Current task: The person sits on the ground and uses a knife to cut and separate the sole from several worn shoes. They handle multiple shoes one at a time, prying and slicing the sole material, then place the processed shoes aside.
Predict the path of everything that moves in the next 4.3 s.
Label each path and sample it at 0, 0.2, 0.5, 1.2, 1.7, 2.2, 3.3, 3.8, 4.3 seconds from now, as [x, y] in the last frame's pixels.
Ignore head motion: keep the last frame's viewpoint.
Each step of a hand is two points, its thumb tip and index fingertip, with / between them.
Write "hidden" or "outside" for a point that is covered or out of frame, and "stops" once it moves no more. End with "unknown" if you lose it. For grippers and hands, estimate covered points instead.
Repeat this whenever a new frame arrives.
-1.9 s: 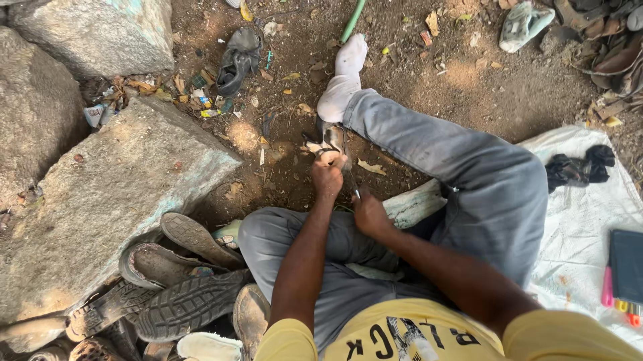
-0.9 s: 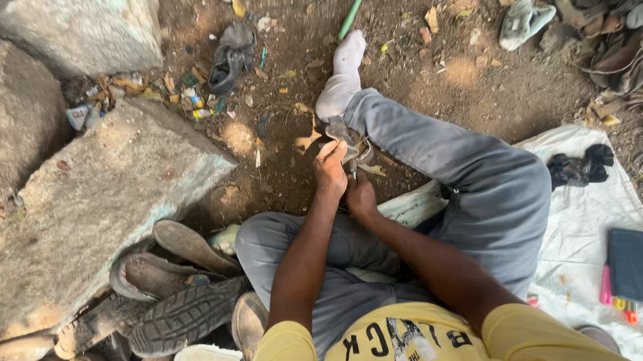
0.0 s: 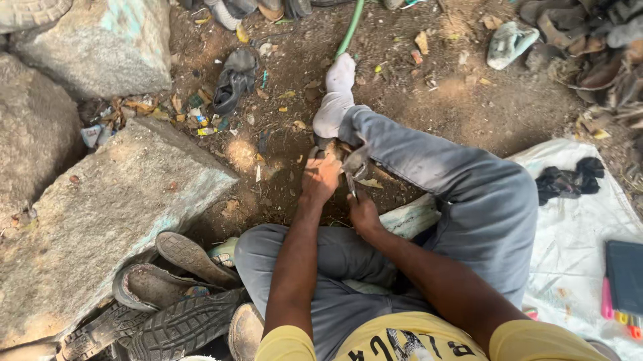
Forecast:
knife with blue handle: [351, 185] [350, 185] [340, 175] [332, 173] [334, 194] [332, 199] [338, 170] [337, 178] [342, 190]
worn brown shoe sole: [332, 153] [328, 158] [323, 153] [316, 158] [312, 163] [313, 161] [317, 158] stops
left hand: [338, 167]/[336, 168] [336, 172]/[334, 174] [325, 168]/[321, 162] [315, 161]/[314, 160] [310, 164]/[310, 161] [308, 161]/[310, 159] [326, 168]/[320, 166] [328, 170]/[326, 166] [330, 166]/[328, 164]
right hand: [350, 196]/[351, 197] [348, 194]/[352, 191] [342, 180]/[346, 177] [334, 182]/[338, 184] [338, 202]/[338, 188] [338, 212]/[342, 216] [339, 176]/[346, 184] [340, 189]/[344, 195] [339, 196]/[346, 206]

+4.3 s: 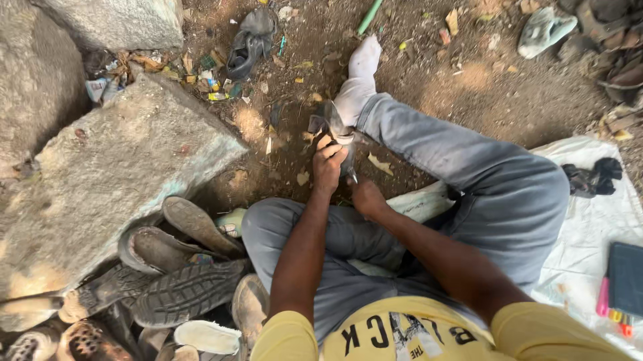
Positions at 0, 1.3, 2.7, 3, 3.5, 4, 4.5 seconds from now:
worn brown shoe sole: [337, 142] [331, 147] [333, 144] [333, 144] [333, 144] [323, 147] [313, 151]
torn gray-brown shoe upper: hidden [300, 150] [297, 160] [300, 153] [286, 141] hidden hidden
left hand: [345, 151]/[343, 149] [316, 160]/[306, 152] [315, 161]/[308, 157] [325, 157]/[312, 157] [413, 119]/[375, 93] [334, 117]/[323, 119] [301, 166]/[302, 163]
right hand: [350, 183]/[355, 194] [341, 172]/[342, 168] [368, 188]/[369, 181] [354, 189]/[350, 173] [368, 191]/[369, 186] [374, 200]/[376, 187] [371, 185]/[374, 185]

